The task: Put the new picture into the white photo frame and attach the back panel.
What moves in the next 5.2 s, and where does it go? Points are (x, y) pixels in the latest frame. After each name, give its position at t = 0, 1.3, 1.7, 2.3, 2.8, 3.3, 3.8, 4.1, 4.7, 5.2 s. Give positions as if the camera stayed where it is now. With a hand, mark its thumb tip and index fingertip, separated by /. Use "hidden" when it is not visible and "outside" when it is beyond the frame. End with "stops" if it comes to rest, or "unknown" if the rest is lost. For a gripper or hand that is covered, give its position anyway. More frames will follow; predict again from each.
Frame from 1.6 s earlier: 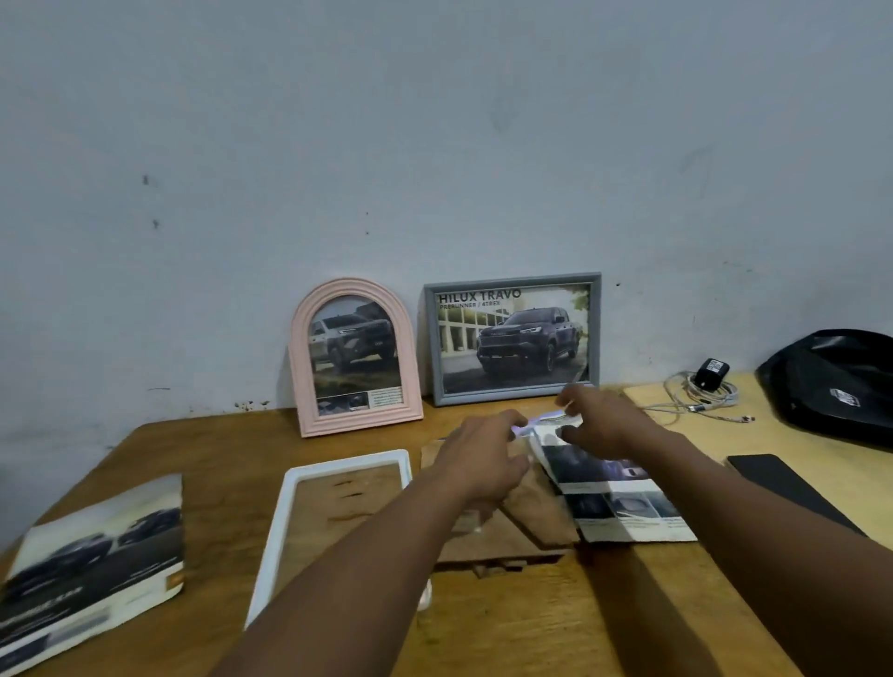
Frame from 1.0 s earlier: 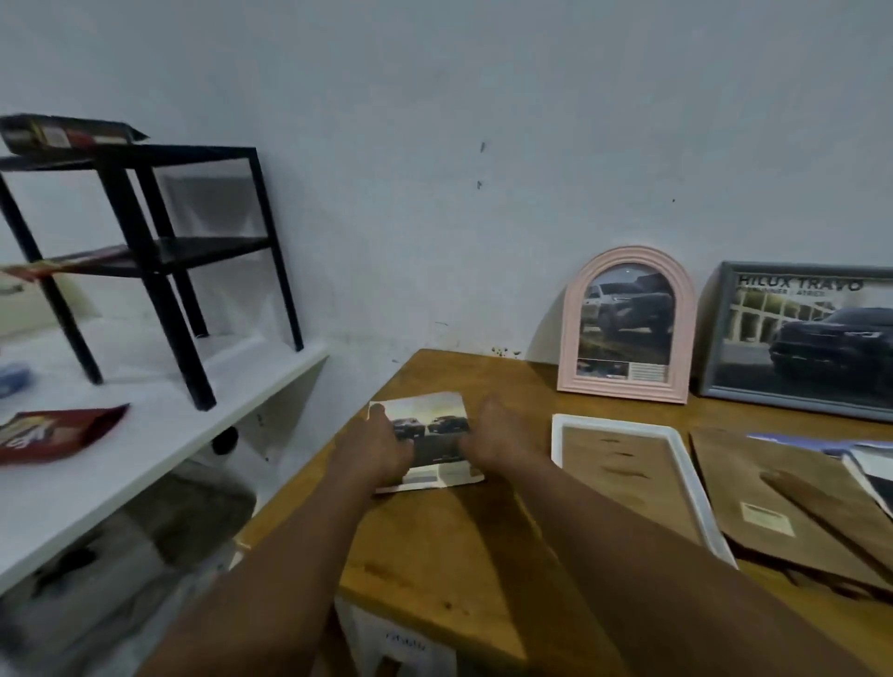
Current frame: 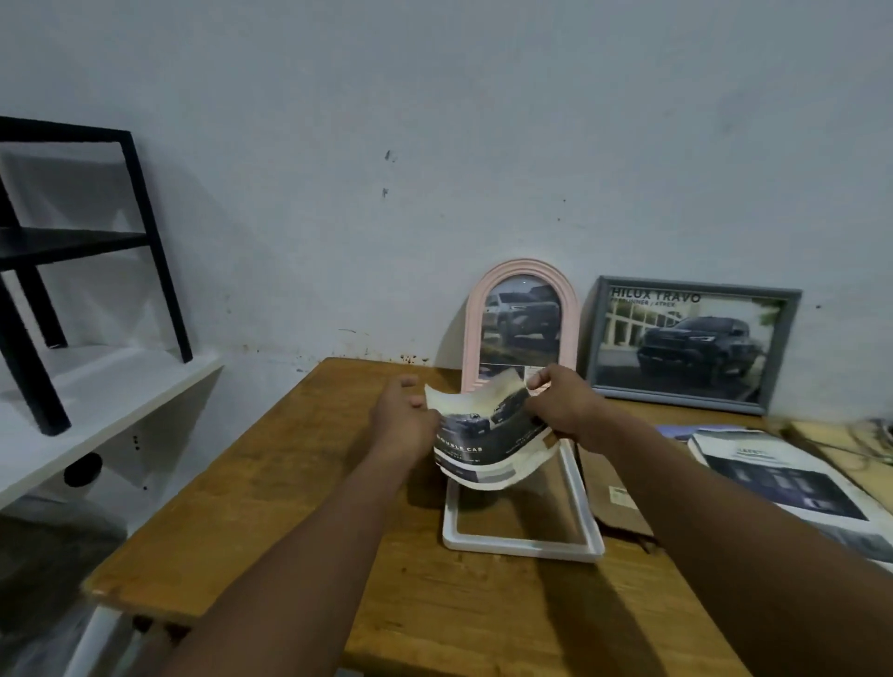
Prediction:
double-sided pickup truck picture: (487, 431) (518, 482) (516, 480) (513, 484) (506, 486) (507, 483) (526, 483) (526, 485) (472, 492) hidden
brown back panel with stand: (625, 482) (625, 482) (625, 482) (625, 482) (625, 482) (625, 482) (655, 489) (651, 485) (548, 462) (512, 475)
left hand: (433, 414)/(415, 377) (474, 457)/(476, 449) (470, 460)/(471, 434) (478, 452)/(473, 427) (483, 448)/(473, 419) (475, 463)/(472, 425) (507, 445)/(498, 408) (554, 459)/(545, 417) (462, 423)/(457, 403) (449, 447)/(454, 425)
right hand: (525, 408)/(527, 392) (544, 475)/(536, 450) (536, 476)/(530, 448) (516, 452)/(520, 428) (505, 454)/(515, 440) (503, 465)/(505, 453) (586, 452)/(597, 421) (644, 476)/(653, 465) (542, 460)/(544, 435) (508, 474)/(512, 444)

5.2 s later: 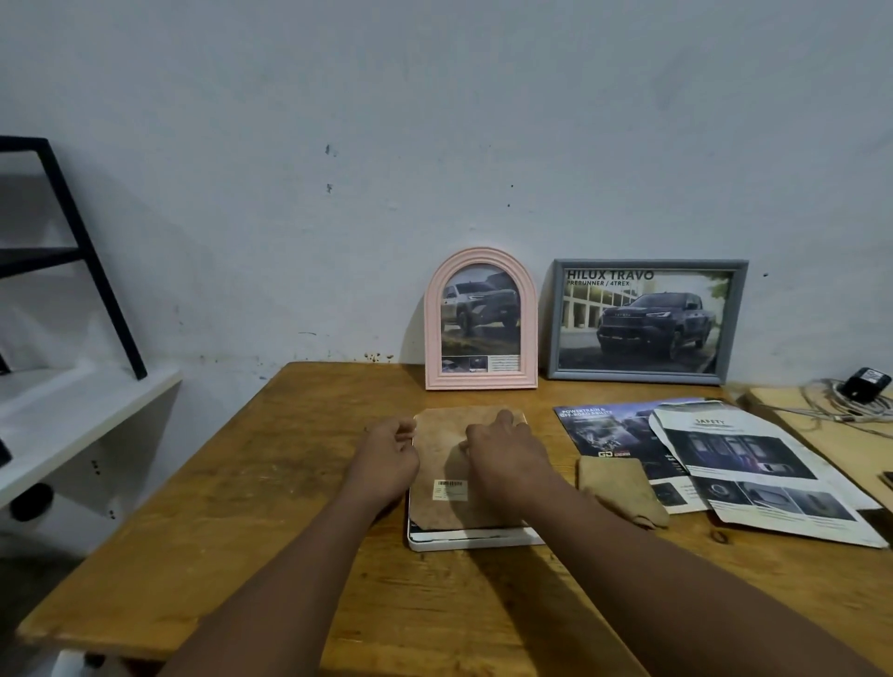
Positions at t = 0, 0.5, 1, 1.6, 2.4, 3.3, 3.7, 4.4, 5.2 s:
brown back panel with stand: (473, 468) (475, 471) (480, 480) (485, 480) (488, 480) (493, 485) (493, 487) stops
left hand: (410, 444)/(415, 422) (412, 454)/(415, 424) (427, 453)/(432, 421) (447, 454)/(442, 417) (439, 455)/(441, 430) (452, 426)/(438, 402) (459, 423)/(436, 396) (465, 423)/(447, 393) (473, 447)/(445, 414)
right hand: (469, 467)/(473, 436) (466, 475)/(468, 439) (465, 449)/(479, 434) (466, 448)/(481, 431) (505, 423)/(516, 412) (505, 421)/(515, 421) (504, 420)/(518, 423) (503, 424)/(515, 426) (491, 432)/(503, 427)

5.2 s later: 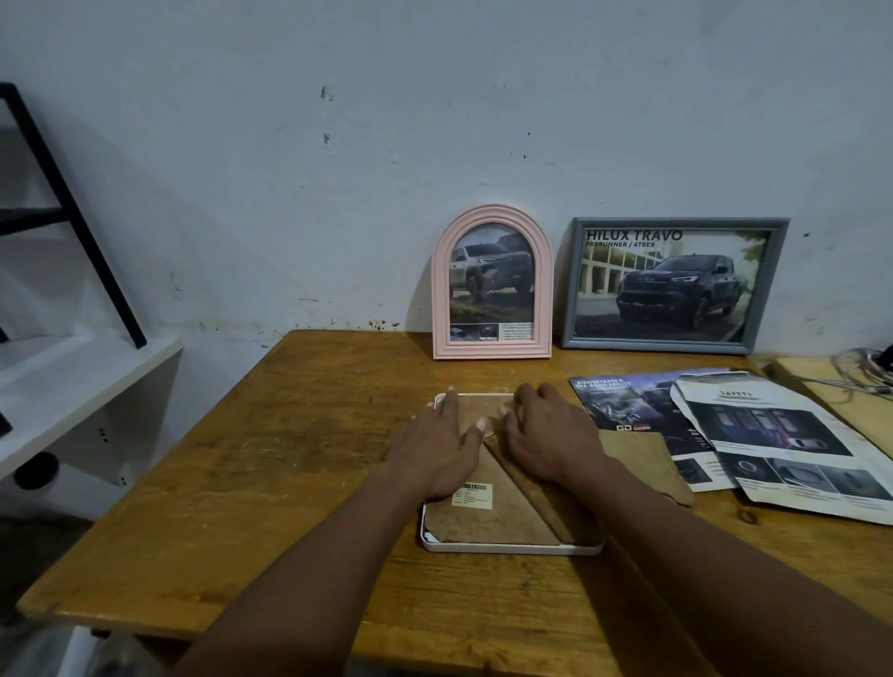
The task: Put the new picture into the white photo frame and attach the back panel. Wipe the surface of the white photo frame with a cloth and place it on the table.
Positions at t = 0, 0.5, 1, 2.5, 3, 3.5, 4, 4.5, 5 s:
white rectangular photo frame: (507, 470) (507, 470) (507, 470) (510, 472) (513, 408) (460, 405) (500, 439) (500, 449) (504, 449)
double-sided pickup truck picture: hidden hidden hidden hidden hidden (461, 405) (503, 440) stops
brown back panel with stand: (502, 469) (500, 469) (497, 471) (507, 468) (497, 408) hidden hidden hidden hidden
left hand: (484, 420)/(454, 385) (482, 425)/(458, 382) (471, 420)/(446, 385) (471, 419)/(455, 386) (482, 340)/(482, 351) (447, 342)/(430, 307) (432, 417)/(425, 394) (462, 422)/(432, 405) (484, 417)/(461, 384)
right hand: (503, 404)/(516, 399) (509, 406)/(520, 402) (509, 409)/(525, 405) (540, 412)/(556, 408) (563, 299)/(554, 297) (495, 336)/(499, 321) (541, 408)/(544, 390) (529, 421)/(536, 397) (590, 447)/(590, 429)

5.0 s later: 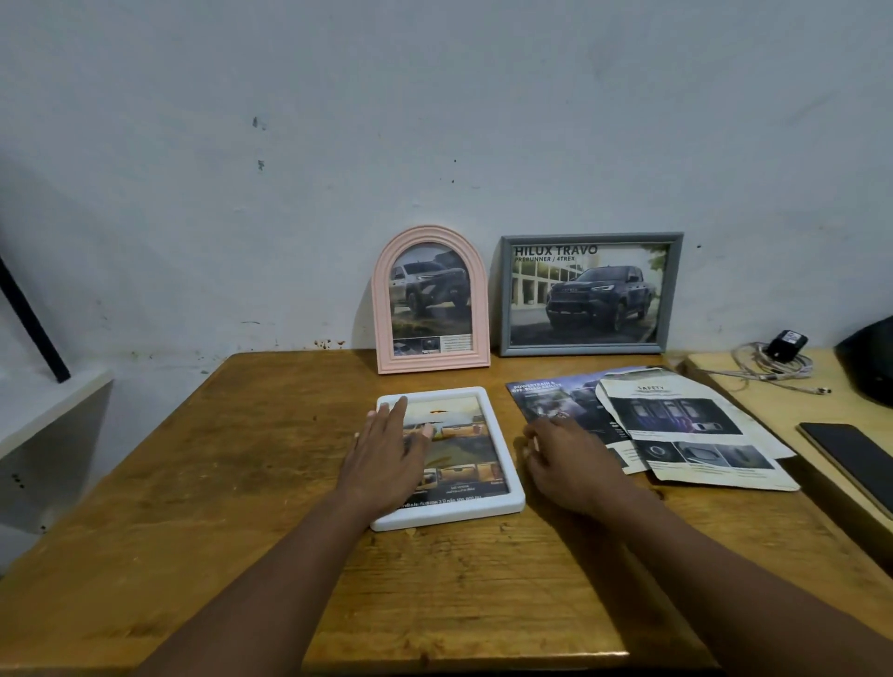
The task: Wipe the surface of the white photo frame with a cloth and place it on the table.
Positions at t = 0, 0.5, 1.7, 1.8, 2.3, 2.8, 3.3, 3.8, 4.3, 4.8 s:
tan cloth: (555, 461) (540, 402) (454, 407) (453, 408) (453, 424) (412, 447) (424, 460) (464, 469) (439, 490) (513, 399)
left hand: (424, 426)/(403, 396) (385, 404)/(374, 370) (399, 401)/(380, 368) (397, 399)/(378, 369) (391, 394)/(370, 378) (391, 393)/(372, 379) (393, 394)/(377, 381) (394, 395)/(376, 382) (396, 397)/(379, 382) (419, 402)/(396, 377)
right hand: (522, 445)/(523, 429) (523, 401)/(513, 381) (442, 446)/(450, 418) (429, 447)/(446, 416) (455, 455)/(447, 418) (414, 485)/(399, 460) (387, 515)/(408, 471) (433, 514)/(451, 480) (441, 530)/(422, 498) (532, 378)/(518, 385)

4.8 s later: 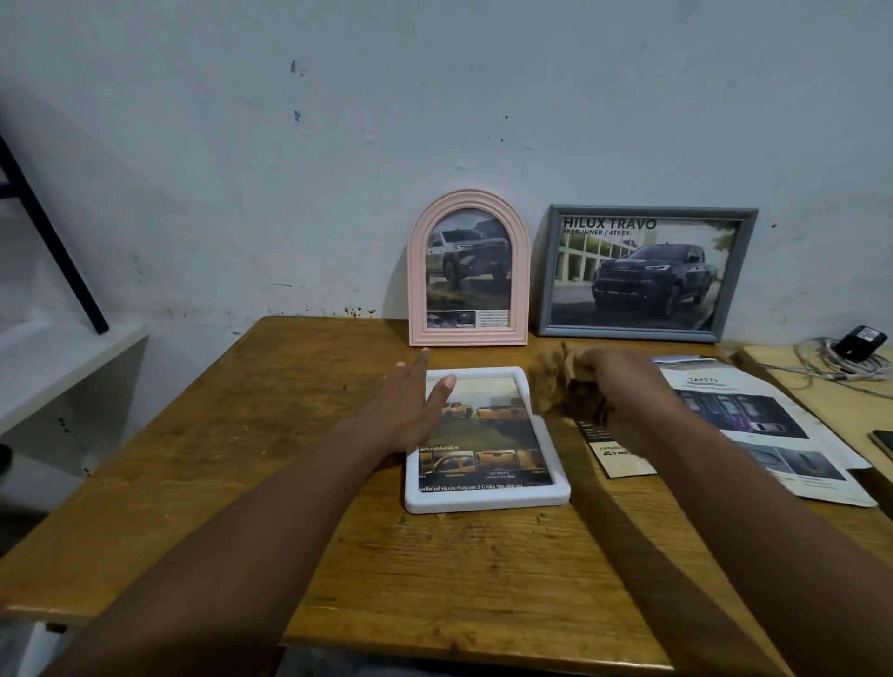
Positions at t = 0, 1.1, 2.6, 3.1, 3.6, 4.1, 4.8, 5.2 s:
tan cloth: (561, 384) (520, 450) (464, 499) (437, 405) (432, 390) (441, 381) (521, 422) (583, 415)
left hand: (453, 379)/(429, 350) (465, 406)/(430, 372) (461, 500)/(454, 445) (437, 408)/(414, 371) (407, 370)/(389, 338) (421, 387)/(400, 353) (441, 392)/(429, 380) (440, 394)/(422, 379)
right hand: (579, 361)/(563, 368) (517, 474)/(510, 441) (507, 423)/(505, 403) (507, 428)/(506, 406) (467, 400)/(464, 364) (438, 387)/(433, 357) (531, 435)/(532, 413) (595, 410)/(590, 430)

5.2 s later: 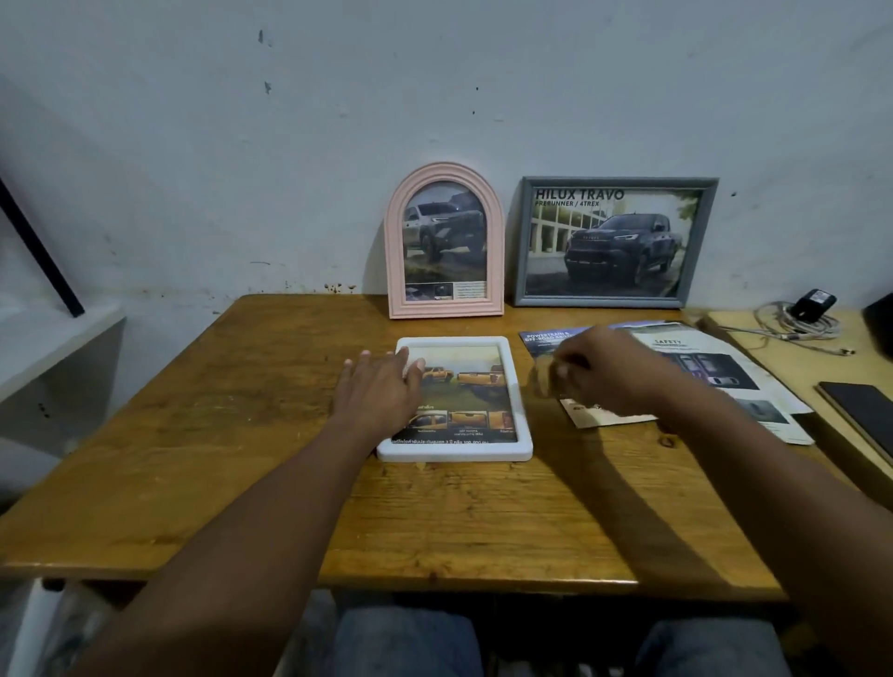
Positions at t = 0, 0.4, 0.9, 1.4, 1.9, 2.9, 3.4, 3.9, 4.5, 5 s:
white rectangular photo frame: (455, 395) (456, 396) (452, 396) (362, 284) (302, 238) (318, 247) stops
double-sided pickup truck picture: (455, 395) (455, 395) (452, 396) (362, 284) (303, 239) (318, 247) stops
tan cloth: (554, 375) (571, 436) (568, 446) (568, 446) (568, 446) (568, 446) (568, 446) (568, 446) (568, 446) (554, 431)
left hand: (419, 360)/(402, 348) (411, 375)/(400, 356) (411, 389)/(401, 378) (325, 293)/(314, 259) (289, 244)/(228, 202) (307, 255)/(269, 223) (333, 267)/(299, 224) (494, 275)/(468, 226) (538, 284)/(513, 242) (518, 376)/(489, 334)
right hand: (562, 366)/(557, 384) (559, 401)/(540, 382) (491, 373)/(504, 365) (404, 287)/(411, 275) (343, 262)/(356, 226) (341, 267)/(361, 217) (367, 280)/(375, 241) (513, 279)/(520, 246) (559, 290)/(566, 248) (549, 400)/(548, 369)

